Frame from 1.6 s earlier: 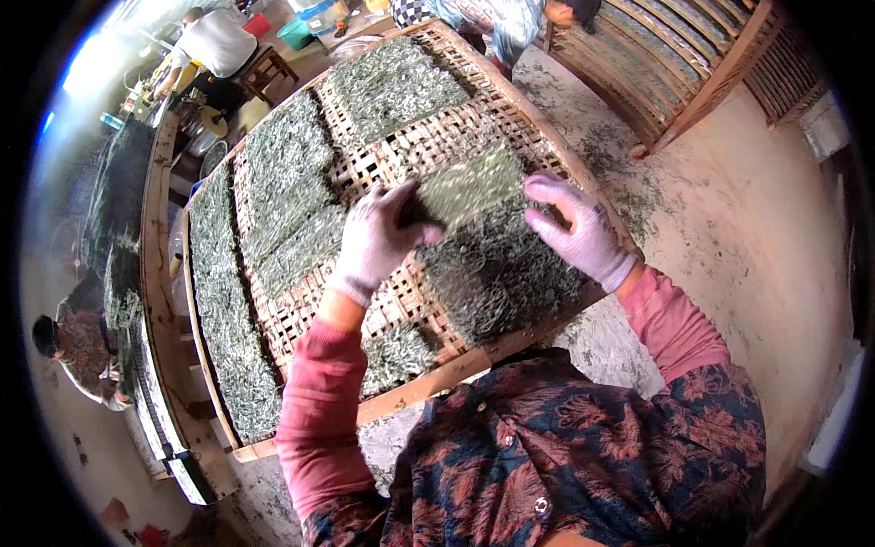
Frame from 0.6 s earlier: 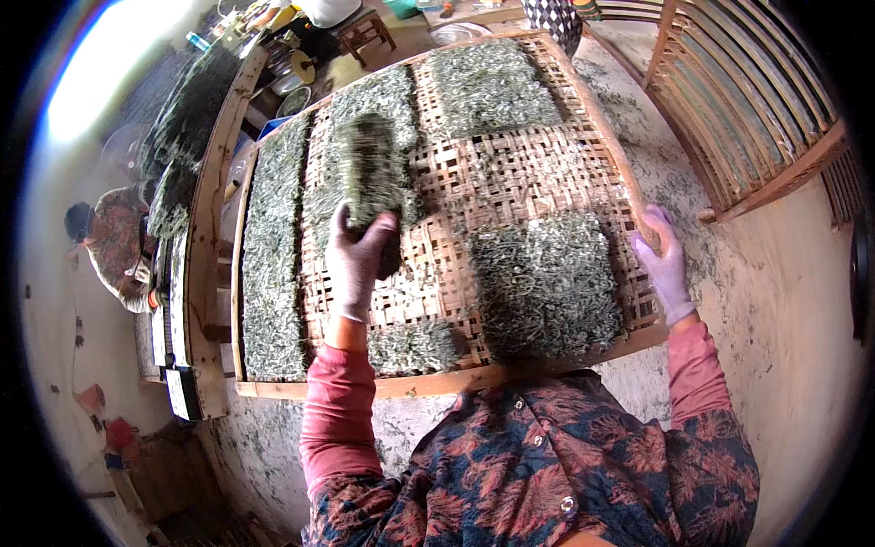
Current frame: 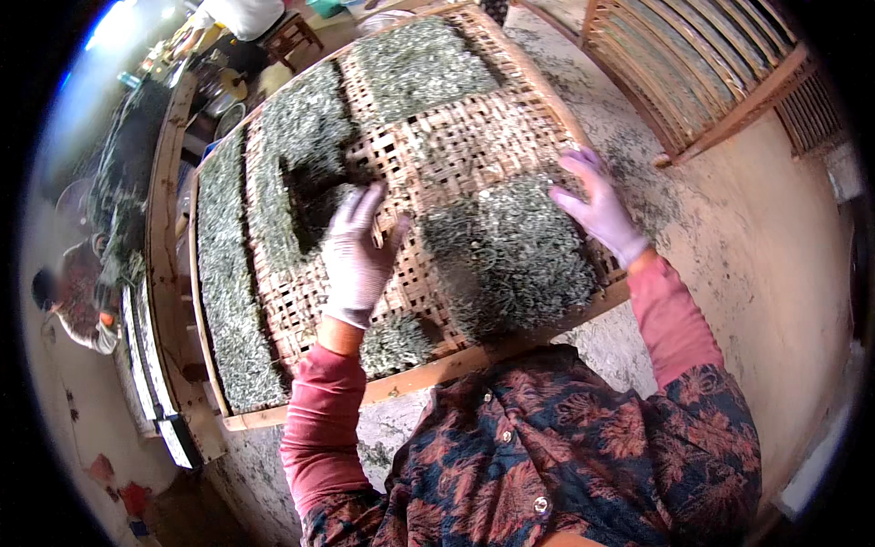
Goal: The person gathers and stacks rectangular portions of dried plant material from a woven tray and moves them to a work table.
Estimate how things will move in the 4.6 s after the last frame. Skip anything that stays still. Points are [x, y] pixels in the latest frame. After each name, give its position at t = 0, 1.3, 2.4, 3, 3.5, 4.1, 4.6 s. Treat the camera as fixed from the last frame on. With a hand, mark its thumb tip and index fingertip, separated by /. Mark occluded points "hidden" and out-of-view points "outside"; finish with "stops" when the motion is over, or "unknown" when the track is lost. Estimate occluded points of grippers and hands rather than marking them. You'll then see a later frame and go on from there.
dried seaweed bundle: [396, 345] [381, 337] [359, 258] [316, 174] [312, 189] stops
dried seaweed bundle: [513, 260] [513, 260] [513, 260] [513, 260] [513, 260] [538, 281] [543, 288]
left hand: [399, 218]/[367, 184] [338, 357]/[310, 323] [316, 353]/[270, 329] [342, 349]/[318, 329] [413, 336]/[384, 292] [490, 328]/[492, 285] [505, 327]/[487, 284]
right hand: [553, 195]/[561, 164] [435, 347]/[426, 335] [400, 305]/[417, 265] [308, 194]/[346, 185] [474, 221]/[479, 170] [583, 273]/[579, 248] [575, 291]/[570, 243]

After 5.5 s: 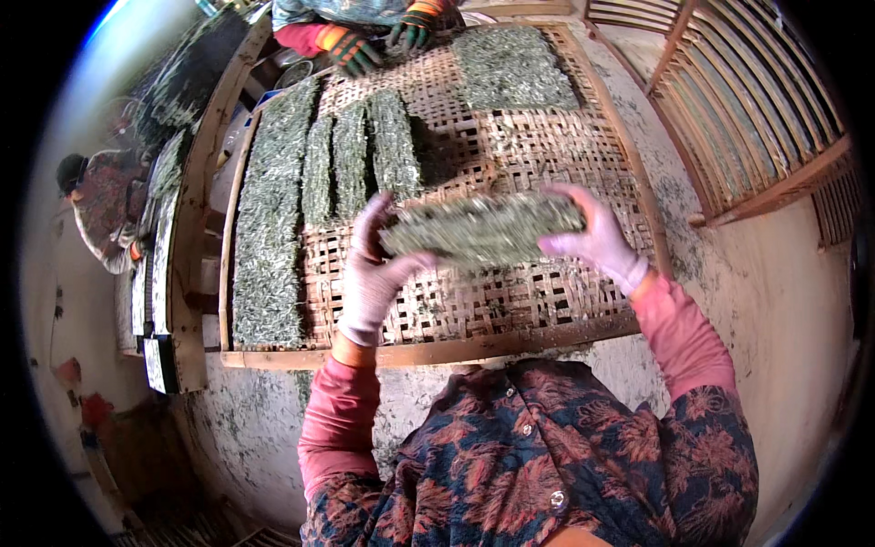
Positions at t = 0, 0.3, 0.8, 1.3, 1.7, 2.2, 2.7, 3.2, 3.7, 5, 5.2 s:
dried seaweed bundle: [481, 227] [357, 159] [341, 175] stops
dried seaweed bundle: [268, 325] [268, 325] [268, 325] [268, 325] [257, 323] [265, 304] [249, 306] [456, 154] [504, 187] [331, 94] [328, 87]
dried seaweed bundle: hidden hidden hidden [263, 278] [263, 278] [263, 278] [263, 278] [285, 262] [288, 228] [283, 270] [280, 269]
left hand: [431, 256]/[389, 194] [293, 174]/[276, 161] [275, 207]/[255, 208] [241, 327]/[232, 303] [242, 337]/[238, 311] [251, 307]/[239, 283] [251, 331]/[225, 294] [262, 289]/[255, 259] [254, 236]/[240, 223] [249, 295]/[257, 281] [255, 312]/[258, 295]
right hand: [539, 241]/[541, 194] [389, 143]/[420, 120] [416, 136]/[443, 116] [353, 331]/[327, 312] [316, 329]/[297, 303] [306, 301]/[314, 268] [298, 329]/[290, 288] [512, 230]/[537, 195] [558, 278]/[571, 255] [377, 146]/[367, 97] [376, 135]/[352, 84]

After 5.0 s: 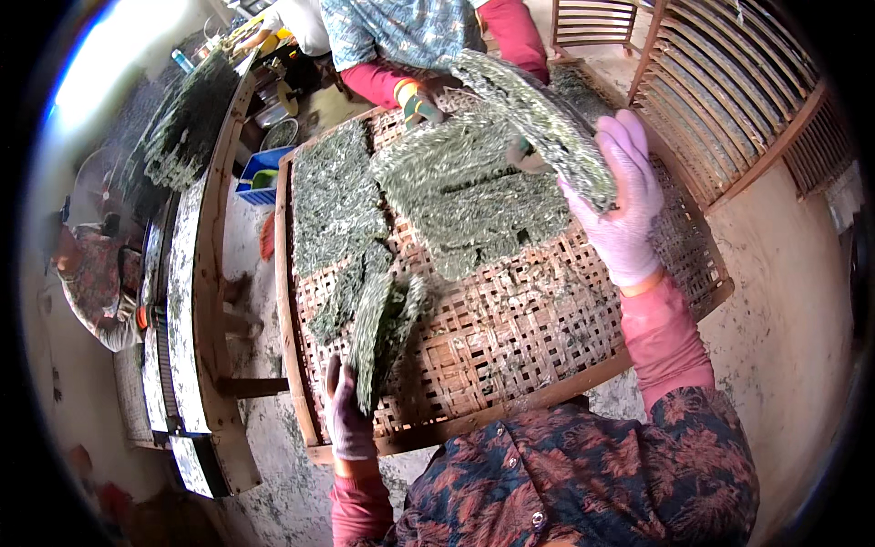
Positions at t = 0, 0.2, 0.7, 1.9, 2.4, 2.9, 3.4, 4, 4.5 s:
dried seaweed bundle: [536, 123] [521, 115] [502, 145] [493, 113] [491, 119] hidden hidden hidden hidden
dried seaweed bundle: [380, 335] [375, 335] [339, 295] [450, 136] [462, 149] hidden hidden hidden hidden
dried seaweed bundle: [349, 280] [349, 280] [349, 280] [349, 280] [352, 276] [339, 255] [364, 221] [388, 336] [404, 376]
left hand: [344, 372]/[336, 354] [353, 391]/[343, 370] [322, 365]/[318, 333] [505, 189]/[461, 158] [368, 332]/[348, 284] [310, 288]/[314, 268] [332, 234]/[305, 227] [367, 379]/[347, 350] [377, 401]/[351, 363]
right hand: [573, 182]/[603, 136] [559, 172]/[574, 119] [538, 188]/[534, 161] [486, 162]/[488, 136] [493, 163]/[496, 135] [544, 225]/[527, 189] [564, 349]/[563, 324] [486, 368]/[482, 321] [429, 396]/[416, 336]

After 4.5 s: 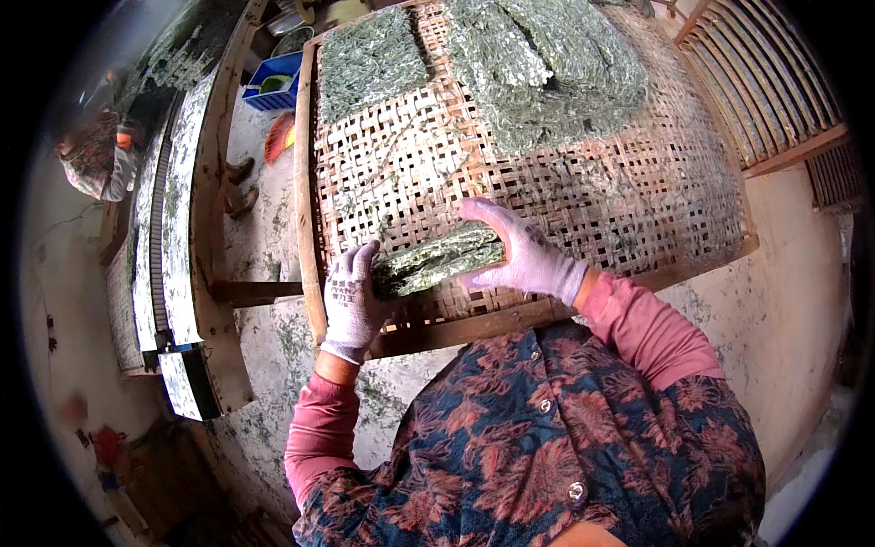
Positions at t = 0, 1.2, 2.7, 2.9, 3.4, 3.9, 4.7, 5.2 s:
dried seaweed bundle: [437, 260] [561, 55] [544, 71] [544, 71] [544, 71] [544, 71] hidden hidden
dried seaweed bundle: [376, 82] [376, 82] [372, 75] [390, 71] [397, 87] [261, 60] outside outside
left hand: [399, 292]/[375, 242] [524, 22]/[478, 10] [320, 88]/[316, 84] [353, 69]/[323, 73] [367, 117]/[345, 113] [249, 131]/[210, 133] [579, 43]/outside [392, 4]/[398, 6]
right hand: [469, 283]/[462, 210] [610, 28]/[633, 43] [591, 110]/[591, 31] [597, 114]/[599, 35] [585, 108]/[596, 33] [638, 107]/[658, 51] [645, 173]/[648, 146] [656, 26]/[632, 16]

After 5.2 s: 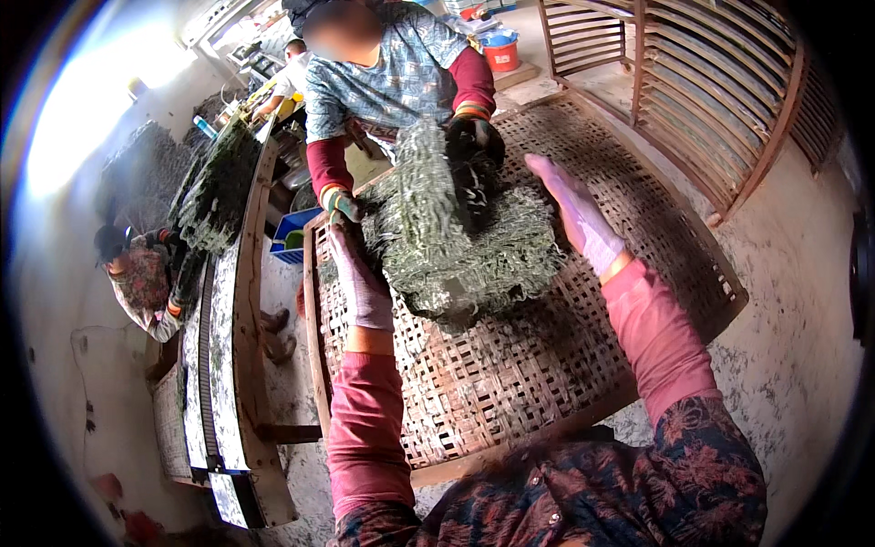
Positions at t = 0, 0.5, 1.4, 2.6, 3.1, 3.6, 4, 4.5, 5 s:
stack of dried seaweed bundles: [462, 239] [457, 241] [440, 249] [474, 238] [430, 298] [272, 420] [224, 466] [206, 471] [220, 442]
left hand: [334, 229]/[346, 217] [383, 227]/[343, 206] [381, 294]/[393, 284] [460, 329]/[452, 315] [404, 401]/[421, 386] [286, 507]/[287, 499] [270, 512]/[273, 503] [247, 505]/[250, 495] [250, 470]/[256, 457]
right hand: [542, 165]/[529, 156] [427, 191]/[444, 172] [518, 204]/[507, 221] [554, 208]/[543, 218] [522, 234]/[512, 241] [296, 363]/[303, 357] [232, 416]/[238, 414] [221, 437]/[225, 435] [236, 415]/[240, 409]

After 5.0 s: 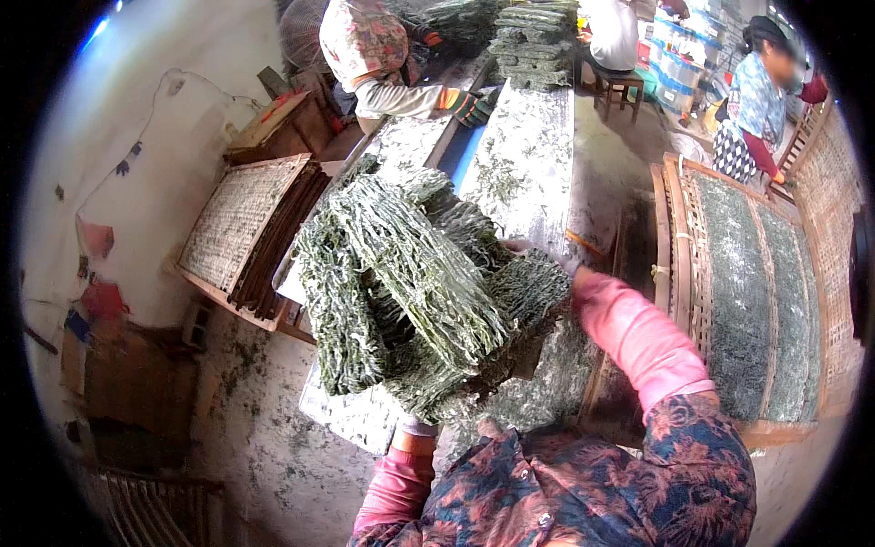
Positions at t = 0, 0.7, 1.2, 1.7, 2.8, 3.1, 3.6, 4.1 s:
stack of dried seaweed bundles: [417, 294] [438, 268] [449, 267] [463, 230] stops
dried seaweed bundle: hidden [390, 262] [407, 265] [407, 265] [432, 226] [439, 238] [405, 187] [471, 175]
left hand: [410, 354]/[430, 340] [432, 339]/[433, 323] [402, 318]/[394, 310] [432, 337]/[417, 331] [375, 207]/[384, 190] [386, 201]/[392, 166] [356, 199]/[350, 175] [324, 195]/[323, 194]
right hand: [494, 272]/[484, 264] [458, 289]/[418, 188] [476, 288]/[433, 193] [468, 270]/[412, 191] [478, 213]/[452, 158] [483, 216]/[457, 155] [496, 215]/[470, 154] [488, 213]/[471, 150]

